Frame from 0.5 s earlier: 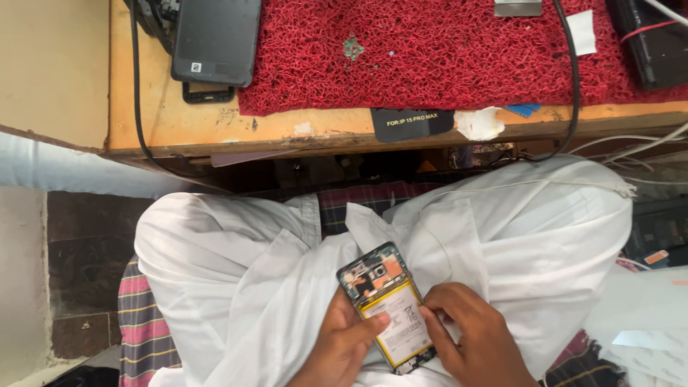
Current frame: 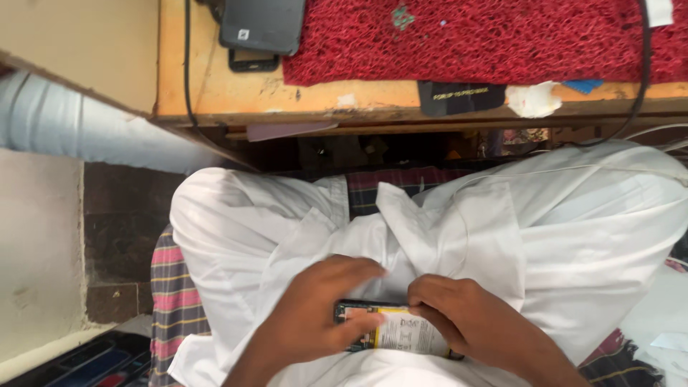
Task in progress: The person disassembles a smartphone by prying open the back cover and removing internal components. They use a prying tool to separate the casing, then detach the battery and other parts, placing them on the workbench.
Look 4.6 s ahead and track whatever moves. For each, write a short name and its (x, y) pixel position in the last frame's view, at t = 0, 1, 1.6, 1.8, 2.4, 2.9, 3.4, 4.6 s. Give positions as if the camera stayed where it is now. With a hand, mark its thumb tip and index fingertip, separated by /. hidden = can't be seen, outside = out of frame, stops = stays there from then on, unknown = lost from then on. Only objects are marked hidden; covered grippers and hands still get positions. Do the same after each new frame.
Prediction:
opened smartphone with exposed battery: (396, 330) (402, 316) (400, 313) (401, 312) (388, 315) (397, 319) stops
left hand: (372, 320)/(372, 274) (381, 311)/(380, 298) (379, 306)/(380, 295) (380, 303)/(382, 288) (386, 291)/(384, 282) (391, 293)/(387, 291) (389, 296)/(384, 293) (405, 315)/(410, 297)
right hand: (419, 312)/(417, 307) (406, 304)/(408, 293) (411, 295)/(414, 282) (414, 296)/(414, 284) (406, 288)/(409, 278) (404, 284)/(406, 269) (431, 318)/(418, 292) (439, 307)/(426, 269)

